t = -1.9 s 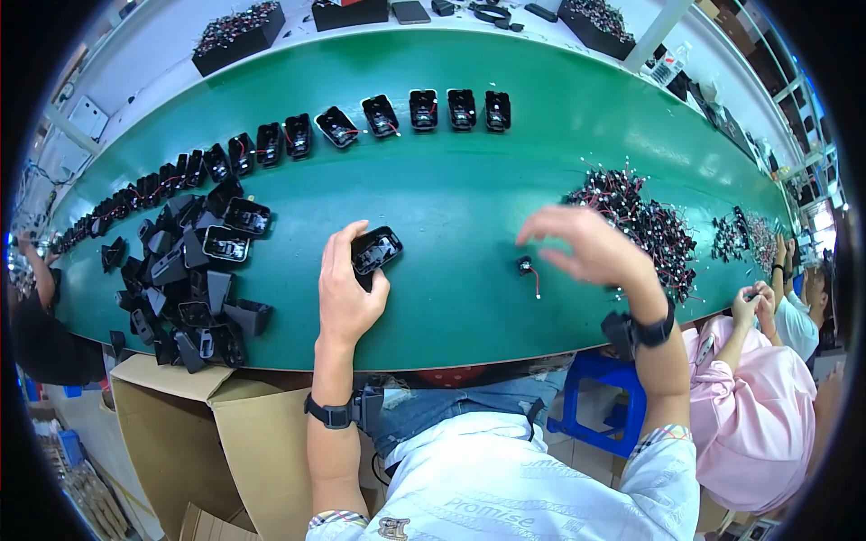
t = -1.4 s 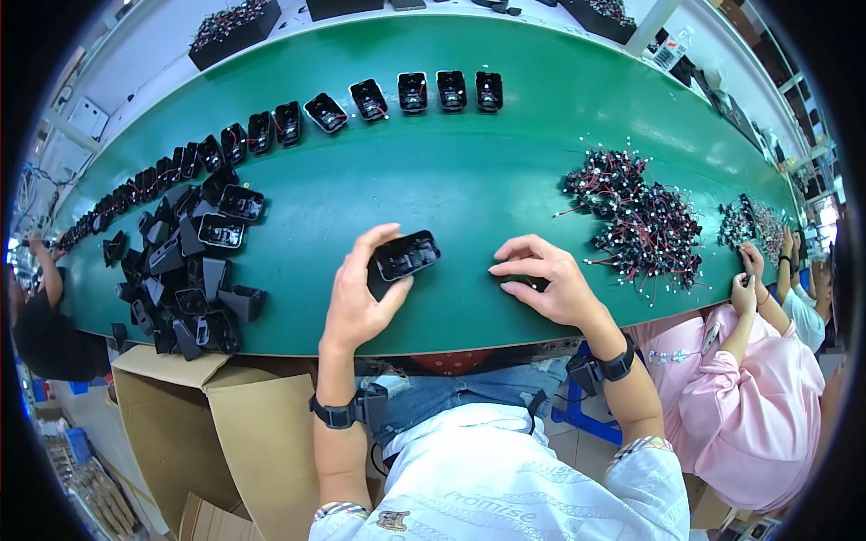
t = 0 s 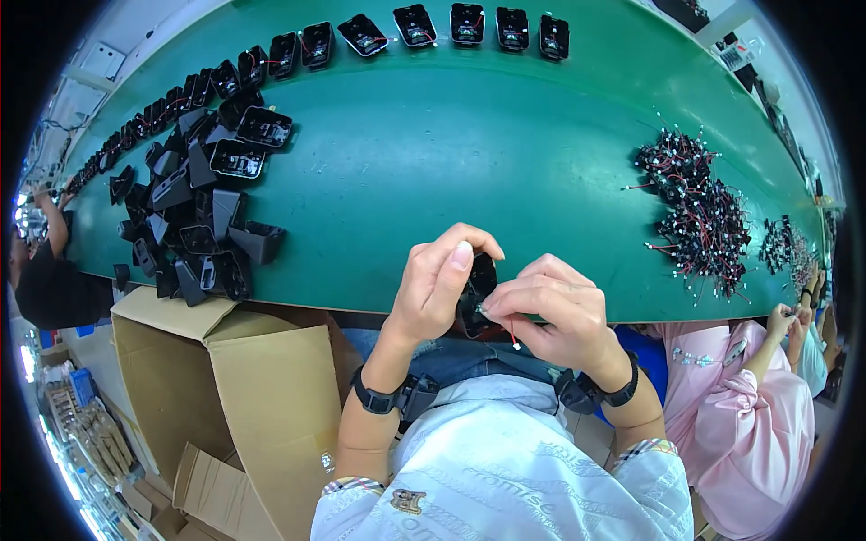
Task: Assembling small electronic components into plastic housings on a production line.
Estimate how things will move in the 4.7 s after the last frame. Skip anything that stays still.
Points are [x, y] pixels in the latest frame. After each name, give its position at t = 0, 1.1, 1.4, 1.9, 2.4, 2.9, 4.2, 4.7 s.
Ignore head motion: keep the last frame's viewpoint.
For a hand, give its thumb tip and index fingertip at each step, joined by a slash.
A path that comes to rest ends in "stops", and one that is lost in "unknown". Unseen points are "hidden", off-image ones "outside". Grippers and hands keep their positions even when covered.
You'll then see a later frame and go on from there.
black plastic housing: [476, 293] [474, 288] [473, 291] [469, 297] [582, 61] [566, 49] [552, 40] [552, 40]
black plastic housing: [257, 241] [257, 241] [257, 241] [257, 241] [255, 251] [348, 223] [461, 236] [467, 235]
small circuit board with red wires: [484, 308] [469, 300] [463, 301] hidden hidden hidden hidden hidden
tangled bunch of wired components: hidden hidden hidden hidden hidden hidden [614, 149] [537, 192]
left hand: [463, 246]/[487, 256] [467, 241]/[486, 250] [462, 240]/[485, 250] [456, 254]/[472, 203] [276, 240]/[253, 218] [349, 229]/[351, 209] [458, 253]/[453, 210] [460, 253]/[460, 208]
right hand: [497, 312]/[495, 308] [489, 308]/[492, 308] [485, 308]/[484, 307] [484, 322]/[473, 279] [574, 81]/[575, 25] [554, 76]/[557, 15] [582, 218]/[594, 172] [567, 234]/[586, 154]

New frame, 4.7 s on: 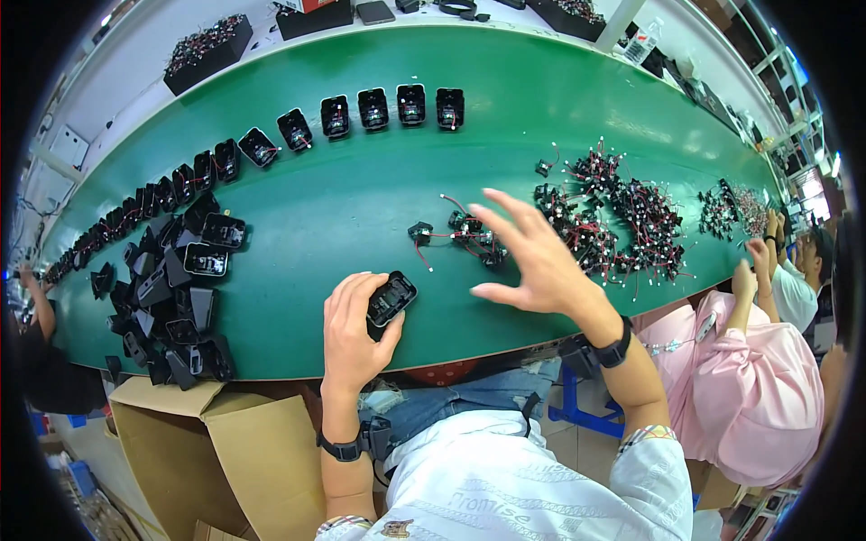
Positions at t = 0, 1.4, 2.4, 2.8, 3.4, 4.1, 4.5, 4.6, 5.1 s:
black plastic housing: [388, 300] [395, 296] [390, 297] [393, 297] [394, 299] [371, 293] [377, 297] [377, 298] [390, 313]
small circuit board with red wires: hidden hidden [513, 250] [490, 255] [480, 258] [426, 279] [455, 278] [455, 279] [443, 306]
left hand: [394, 316]/[382, 279] [401, 313]/[389, 281] [393, 311]/[382, 279] [396, 311]/[384, 278] [400, 318]/[385, 273] [381, 306]/[353, 269] [385, 312]/[357, 270] [388, 316]/[357, 270] [401, 330]/[374, 289]
right hand: [480, 279]/[478, 206] [489, 236]/[473, 178] [491, 254]/[492, 237] [517, 262]/[502, 228] [488, 261]/[486, 247] [447, 290]/[435, 278] [446, 290]/[438, 256] [445, 294]/[440, 250] [438, 313]/[439, 298]

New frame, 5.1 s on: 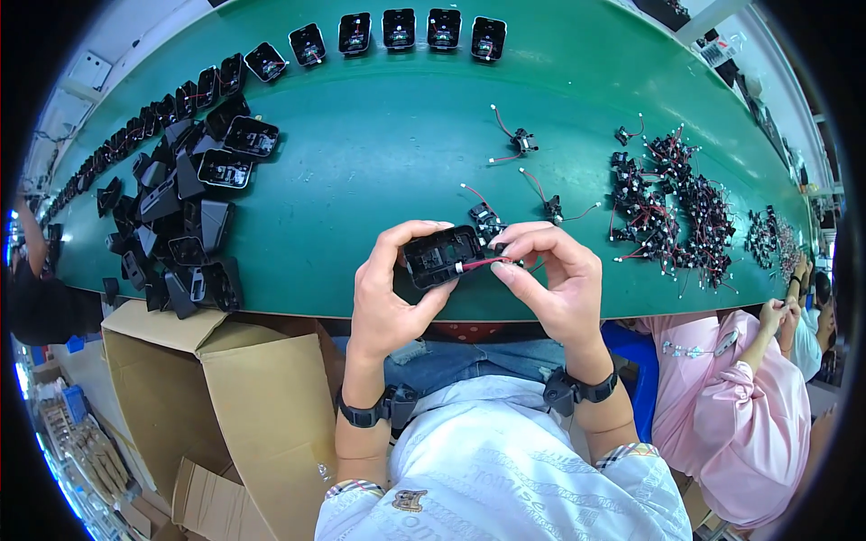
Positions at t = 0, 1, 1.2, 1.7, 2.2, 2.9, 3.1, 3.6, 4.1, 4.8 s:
black plastic housing: [442, 256] [468, 323] [469, 323] [473, 315] [489, 294] [505, 234] [534, 44] [485, 36] stops
black plastic housing: [250, 137] [250, 137] [250, 137] [250, 137] [250, 137] [250, 137] [250, 137] [250, 137] [246, 148] [405, 234]
small circuit board with red wires: [509, 260] [497, 342] [505, 340] [488, 340] [477, 300] hidden hidden hidden hidden hidden
left hand: [451, 277]/[430, 225] [451, 372]/[477, 251] [449, 371]/[478, 255] [467, 366]/[492, 254] [457, 319]/[487, 243] [445, 260]/[438, 190] [416, 243]/[403, 195] [412, 235]/[407, 195] [289, 161]/[264, 142] [417, 247]/[400, 224]
right hand: [501, 266]/[506, 249] [495, 351]/[504, 338] [500, 347]/[506, 333] [495, 343]/[499, 333] [488, 324]/[491, 311] [500, 270]/[507, 167] [517, 85]/[530, 19] [497, 57]/[504, 13] [570, 250]/[579, 213] [532, 223]/[544, 198]

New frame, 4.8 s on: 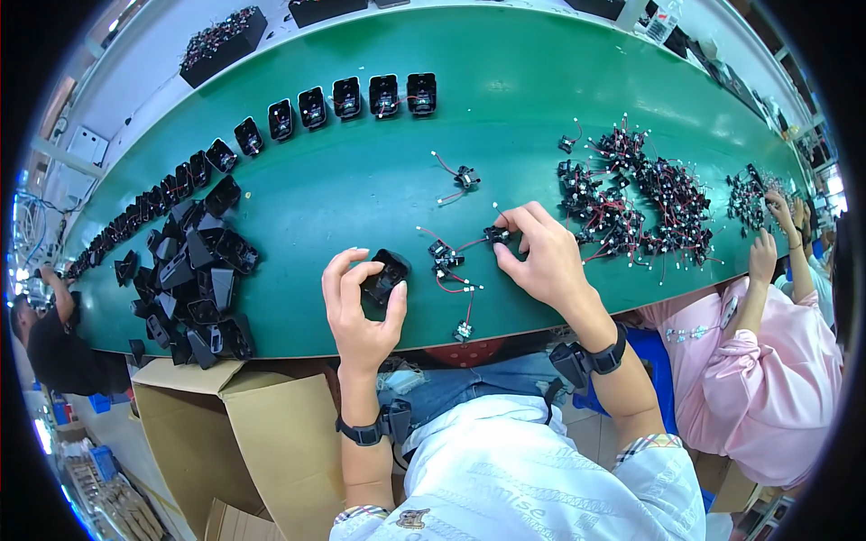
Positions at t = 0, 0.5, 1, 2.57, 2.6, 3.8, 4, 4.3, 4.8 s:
black plastic housing: [384, 276] [397, 288] [392, 281] [462, 344] [460, 344] [453, 343] [456, 342] [459, 334] [457, 324]
small circuit board with red wires: [463, 331] [463, 331] [460, 325] [462, 336] [461, 334] [437, 366] [435, 359] [441, 343] [434, 339]
small circuit board with red wires: [497, 235] [514, 227] [506, 220] stops
left hand: [399, 286]/[380, 268] [420, 291]/[385, 250] [406, 286]/[382, 247] [433, 359]/[473, 304] [429, 356]/[473, 304] [435, 372]/[464, 308] [439, 359]/[474, 318] [436, 346]/[480, 327] [442, 336]/[481, 322]
right hand: [501, 247]/[506, 222] [520, 238]/[508, 209] [470, 334]/[481, 314] [494, 358]/[508, 354] [495, 356]/[509, 352] [477, 384]/[485, 384] [475, 372]/[481, 374] [472, 361]/[477, 340] [477, 360]/[467, 333]

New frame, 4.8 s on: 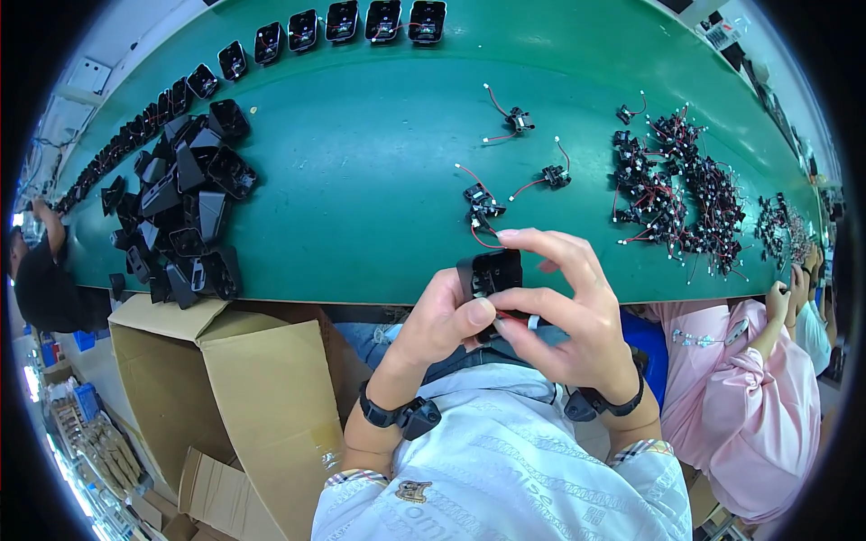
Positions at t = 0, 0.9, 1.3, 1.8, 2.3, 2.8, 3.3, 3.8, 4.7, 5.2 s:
black plastic housing: [492, 287] [480, 278] [492, 287] [490, 276] [495, 285] [498, 277] [497, 269] [471, 216] [398, 10] [398, 10]
black plastic housing: [233, 173] [233, 173] [233, 173] [233, 173] [233, 173] [233, 173] [233, 173] [233, 173] [229, 161] [392, 203]
small circuit board with red wires: [492, 314] [489, 313] [488, 313] [487, 295] [507, 319] [493, 309] [485, 285] hidden hidden hidden
left hand: [477, 300]/[511, 286] [459, 288]/[497, 278] [474, 324]/[503, 265] [477, 291]/[499, 278] [464, 297]/[505, 274] [464, 291]/[500, 274] [469, 295]/[500, 266] [383, 236]/[476, 248] [281, 166]/[246, 149] [393, 198]/[378, 167]
right hand: [503, 330]/[502, 300] [502, 314]/[495, 295] [494, 325]/[490, 242] [505, 311]/[508, 289] [510, 329]/[518, 317] [501, 313]/[505, 304] [496, 300]/[499, 285] [480, 258]/[503, 215] [515, 232]/[504, 184] [516, 240]/[518, 206]

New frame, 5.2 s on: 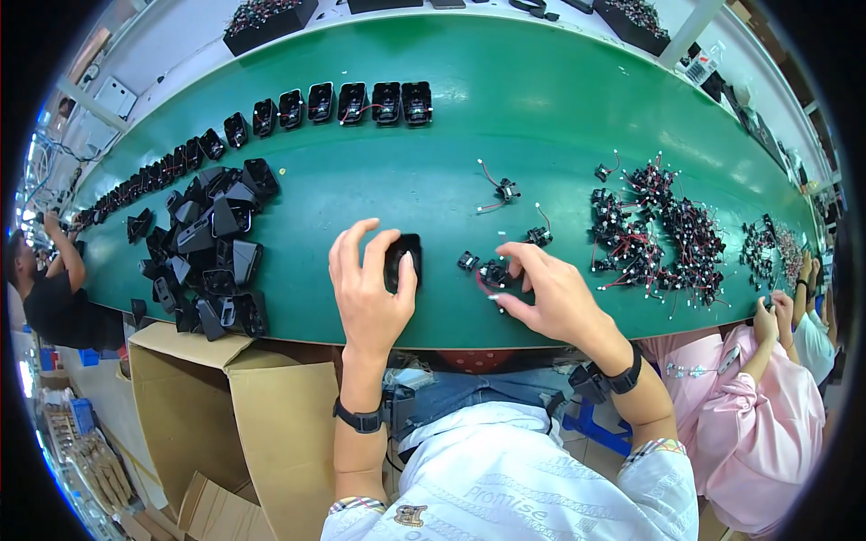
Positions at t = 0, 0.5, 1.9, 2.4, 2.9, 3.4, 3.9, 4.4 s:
black plastic housing: [402, 264] [435, 280] [428, 277] [492, 319] [497, 331] [494, 315] [436, 145] [451, 110]
small circuit board with red wires: [539, 237] [535, 240] [551, 259] [503, 343] [499, 340] [490, 326] hidden hidden
left hand: [402, 259]/[391, 233] [452, 298]/[438, 242] [451, 306]/[413, 241] [504, 353]/[485, 267] [508, 367]/[494, 278] [501, 352]/[494, 273] [450, 180]/[423, 116] [438, 134]/[445, 89]
right hand: [507, 293]/[507, 264] [532, 257]/[537, 228] [562, 266]/[560, 254] [521, 349]/[516, 349] [517, 350]/[512, 346] [516, 347]/[504, 341] [555, 279]/[554, 249] [529, 276]/[531, 246]

